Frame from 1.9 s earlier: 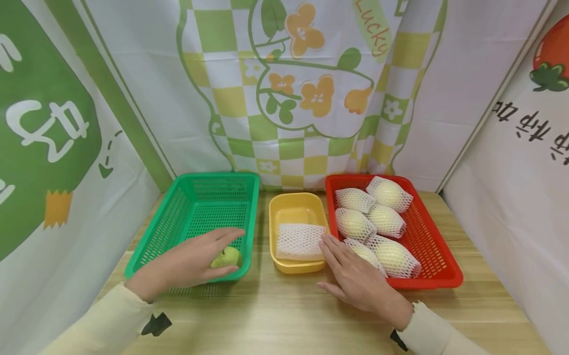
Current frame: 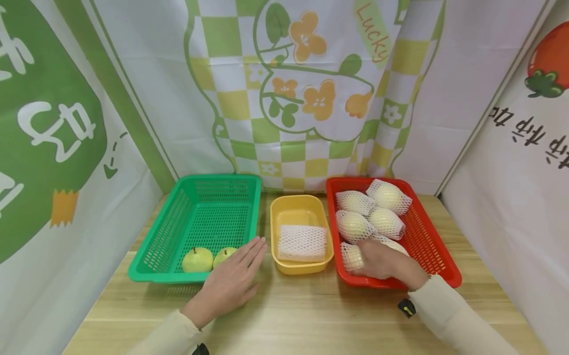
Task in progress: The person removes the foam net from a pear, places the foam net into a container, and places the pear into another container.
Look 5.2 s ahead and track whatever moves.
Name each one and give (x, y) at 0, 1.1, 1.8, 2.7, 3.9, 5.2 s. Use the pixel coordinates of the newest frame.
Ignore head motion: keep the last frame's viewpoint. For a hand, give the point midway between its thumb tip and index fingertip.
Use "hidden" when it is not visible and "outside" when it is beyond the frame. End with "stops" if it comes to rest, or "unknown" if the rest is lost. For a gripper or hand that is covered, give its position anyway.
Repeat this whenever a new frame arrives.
yellow-green pear: (357, 257) (356, 241) (335, 248) (294, 302) (304, 305) (299, 306)
white foam net: (354, 256) (353, 240) (333, 247) (292, 301) (301, 304) (302, 305)
right hand: (342, 262) (344, 245) (323, 248) (287, 297) (299, 301) (293, 301)

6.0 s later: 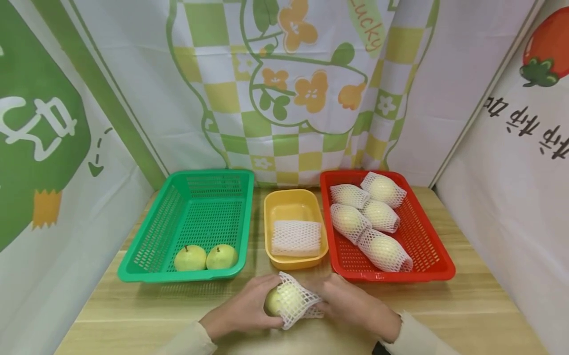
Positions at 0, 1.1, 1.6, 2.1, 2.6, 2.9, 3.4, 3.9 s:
white foam net: (294, 301) (307, 300) (315, 258) (296, 203) (288, 206) (288, 216) (288, 218) (294, 216)
right hand: (299, 299) (297, 295) (307, 246) (289, 198) (285, 205) (285, 222) (283, 213) (293, 209)

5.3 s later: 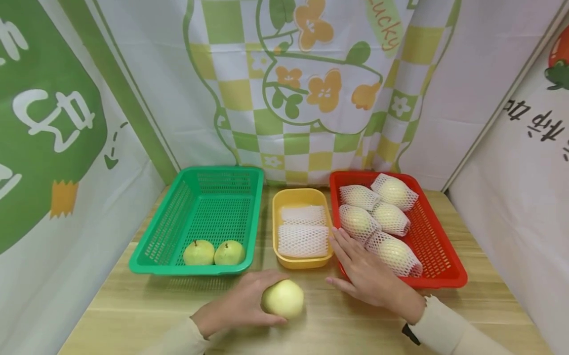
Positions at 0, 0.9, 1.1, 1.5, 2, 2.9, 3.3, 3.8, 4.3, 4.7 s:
yellow-green pear: (284, 299) (195, 224) (187, 222) (185, 230) (188, 238) stops
left hand: (281, 296) (194, 227) (186, 223) (181, 234) (182, 242) (201, 216) (243, 244) (253, 257) stops
right hand: (320, 256) (320, 255) (320, 255) (320, 255) (320, 256) (320, 255) (320, 255) (320, 254) (346, 237) (384, 238)

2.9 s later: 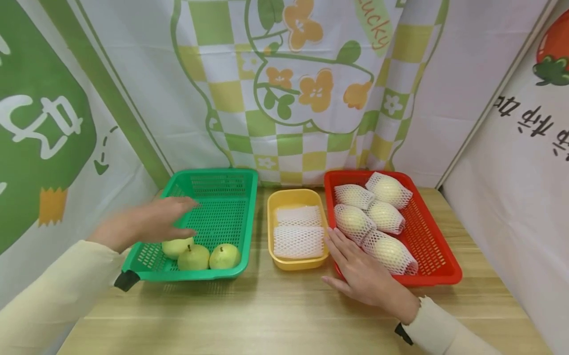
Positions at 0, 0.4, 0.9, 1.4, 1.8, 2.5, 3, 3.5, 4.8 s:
yellow-green pear: (389, 253) (389, 253) (389, 253) (389, 253) (389, 253) (385, 250) (386, 247) (385, 233) (298, 302)
white foam net: (390, 253) (390, 253) (390, 253) (390, 253) (390, 253) (381, 249) (381, 247) (379, 233) (292, 303)
left hand: (194, 220) (237, 247) (248, 259) stops
right hand: (316, 256) (316, 256) (316, 255) (341, 237) (380, 237) (369, 254) (371, 244) (371, 232) (289, 295)

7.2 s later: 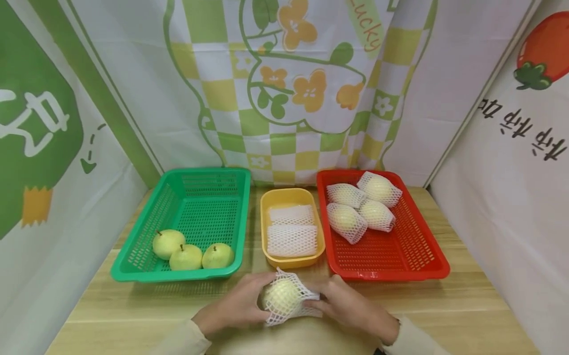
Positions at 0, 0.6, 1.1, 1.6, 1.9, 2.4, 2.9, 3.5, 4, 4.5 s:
yellow-green pear: (282, 297) (264, 298) (266, 298) (266, 297) (266, 298) stops
white foam net: (289, 297) (305, 293) (321, 244) (297, 195) (289, 198) (285, 212) (284, 218) (289, 216) stops
right hand: (291, 295) (307, 289) (323, 240) (298, 192) (289, 192) (286, 208) (284, 223) (297, 218) (313, 247) (312, 255)

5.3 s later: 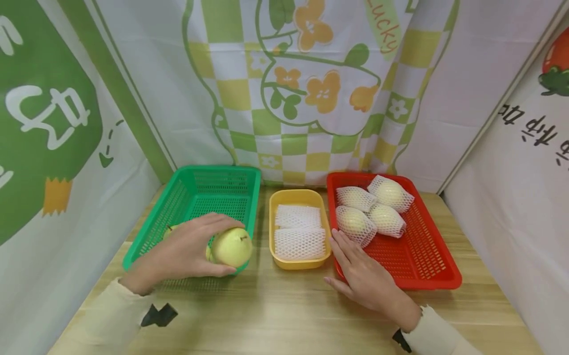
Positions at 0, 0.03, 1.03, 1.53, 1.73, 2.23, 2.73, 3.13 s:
yellow-green pear: (232, 247) (229, 242) (213, 229) stops
left hand: (234, 248) (231, 243) (212, 231) (212, 234) (213, 225) (221, 221) (244, 250) (251, 263)

